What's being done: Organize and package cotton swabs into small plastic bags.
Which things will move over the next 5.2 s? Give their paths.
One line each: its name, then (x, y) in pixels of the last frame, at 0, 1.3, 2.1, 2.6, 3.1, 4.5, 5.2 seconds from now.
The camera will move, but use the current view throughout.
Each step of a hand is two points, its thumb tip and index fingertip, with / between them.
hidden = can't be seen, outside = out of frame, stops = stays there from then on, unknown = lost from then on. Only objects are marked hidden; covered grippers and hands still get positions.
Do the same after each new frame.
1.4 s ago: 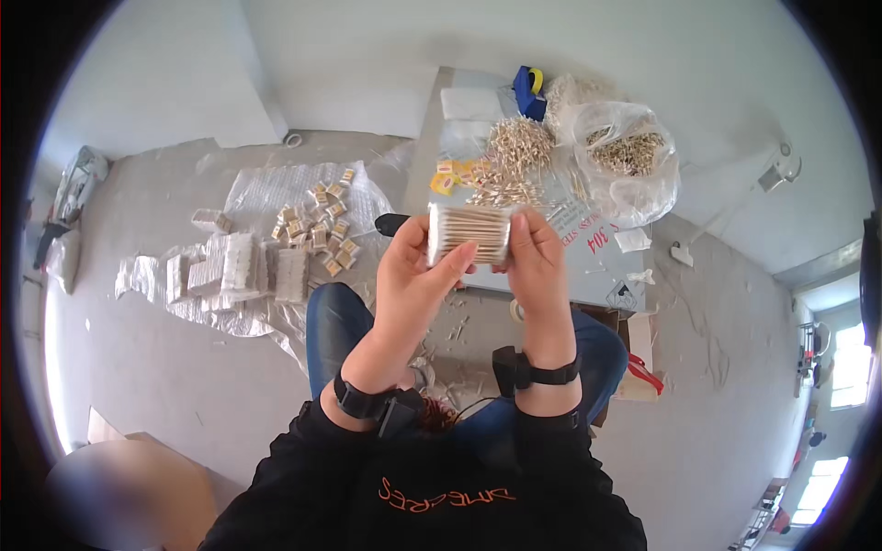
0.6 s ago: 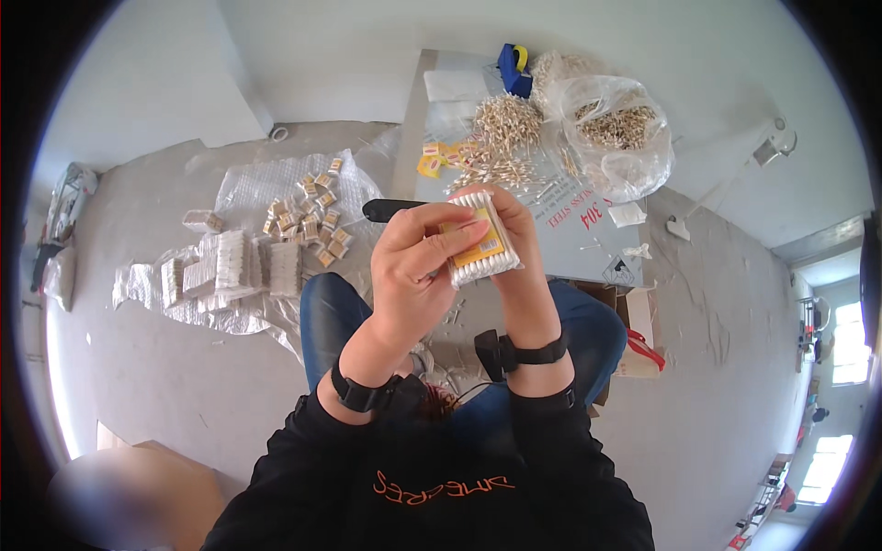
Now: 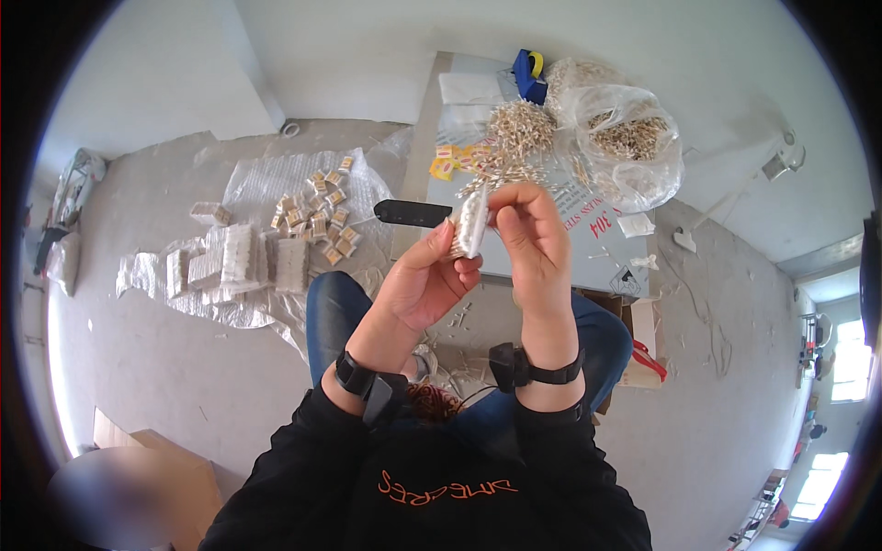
small clear plastic bag: (462, 124) (462, 124) (462, 124) (462, 124) (460, 121) (425, 187) (439, 192)
left hand: (442, 221)/(474, 221) (331, 212)/(343, 218) (408, 233)/(411, 236) (460, 143)/(457, 133) (462, 143)/(450, 130) (417, 194)/(424, 202) (428, 206)/(425, 213)
right hand: (494, 212)/(496, 206) (493, 196)/(487, 195) (607, 165)/(609, 159) (609, 180)/(606, 172) (602, 180)/(599, 172) (437, 212)/(427, 184) (452, 206)/(454, 205)

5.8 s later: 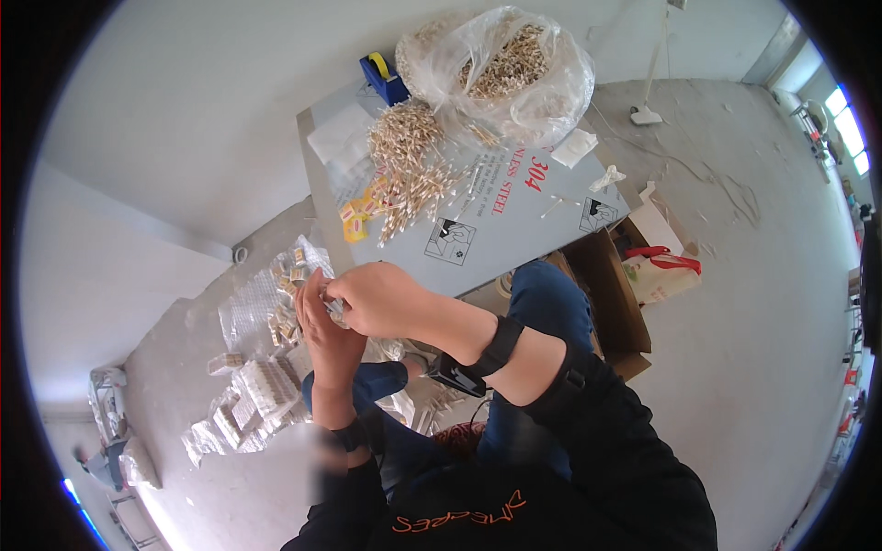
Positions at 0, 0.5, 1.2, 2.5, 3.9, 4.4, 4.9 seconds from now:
small clear plastic bag: (335, 307) (338, 308) (317, 312) (337, 295) (343, 299) stops
left hand: (360, 306)/(321, 273) (367, 302)/(345, 279) (329, 318)/(313, 304) (358, 301)/(356, 263) (390, 279)/(369, 264) (391, 280)/(373, 267) (398, 283)/(381, 266)
right hand: (350, 309)/(342, 303) (356, 312)/(354, 308) (388, 263)/(380, 257) (401, 243)/(391, 240) (449, 224)/(448, 217) (454, 245)/(458, 238) (446, 254)/(449, 252)

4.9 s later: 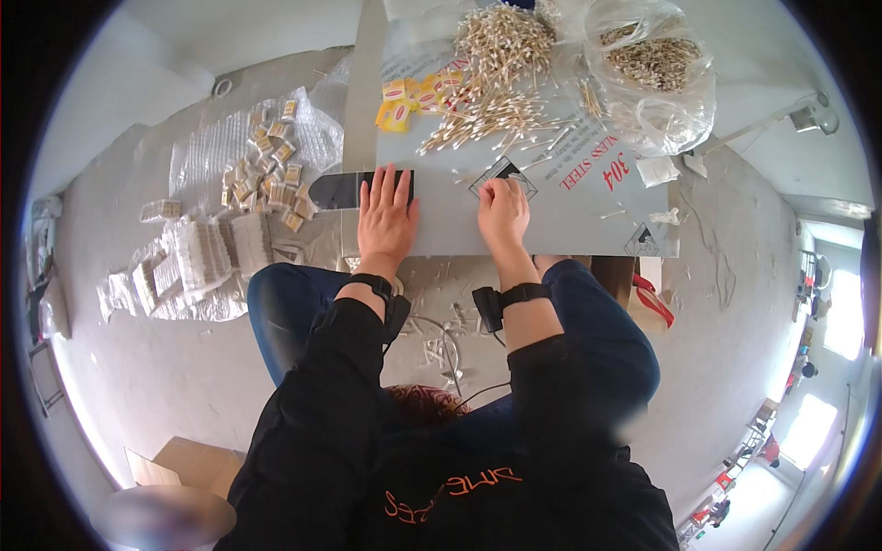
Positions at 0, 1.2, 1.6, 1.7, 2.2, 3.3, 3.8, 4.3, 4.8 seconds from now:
right hand: (481, 191)/(486, 191) (456, 155)/(460, 140) (473, 172)/(477, 171) (467, 178)/(473, 174) (464, 179)/(468, 174) (456, 185)/(459, 183) (442, 181)/(442, 183) (468, 181)/(472, 179) (448, 186)/(450, 183)

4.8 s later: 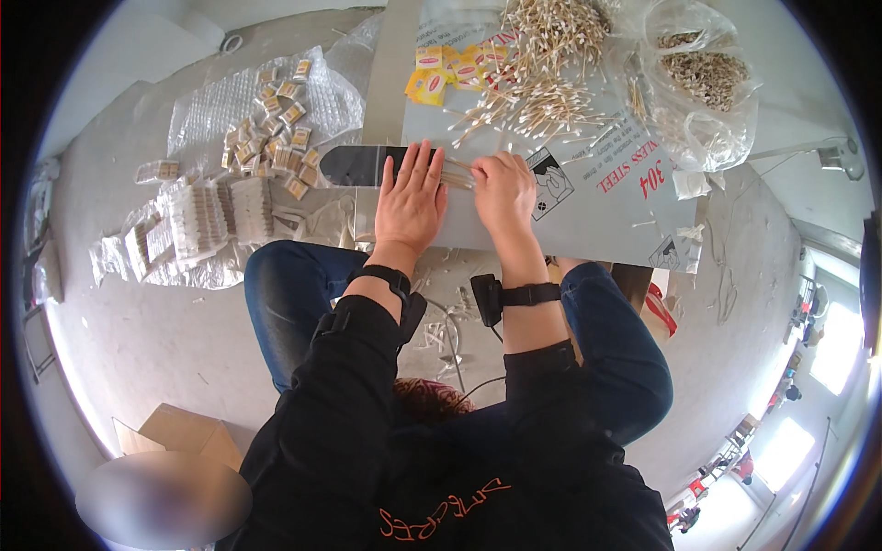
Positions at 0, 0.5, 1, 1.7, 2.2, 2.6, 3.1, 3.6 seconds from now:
right hand: (477, 171)/(479, 169) (470, 180)/(470, 174) (490, 159)/(505, 154) (491, 178)/(494, 175) (506, 152)/(509, 148) (463, 168)/(463, 165) (487, 133)/(488, 130) (472, 162)/(472, 159)

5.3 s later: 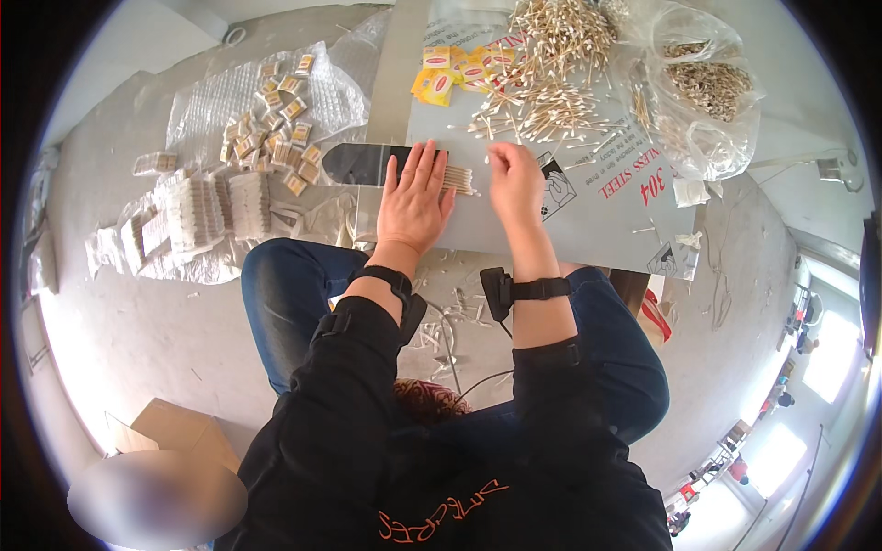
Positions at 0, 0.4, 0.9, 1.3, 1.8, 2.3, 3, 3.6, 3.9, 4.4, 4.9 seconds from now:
single cotton swab: hidden hidden hidden hidden hidden hidden hidden hidden (493, 99) (626, 174) (654, 231)
right hand: (491, 160)/(491, 152) (463, 164)/(457, 157) (500, 149)/(508, 151) (480, 155)/(477, 151) (487, 131)/(489, 130) (483, 142)/(484, 139) (486, 111)/(487, 112) (522, 107)/(520, 108) (491, 116)/(499, 114) (622, 170)/(617, 169) (649, 222)/(646, 217)

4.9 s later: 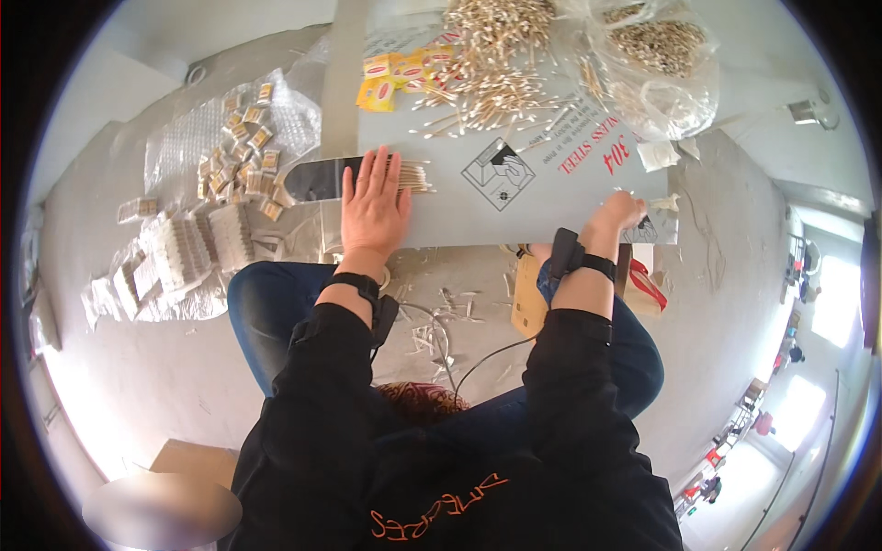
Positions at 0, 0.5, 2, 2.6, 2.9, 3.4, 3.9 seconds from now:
right hand: (627, 193)/(623, 188) (551, 163)/(565, 150) (416, 195)/(421, 161) unknown

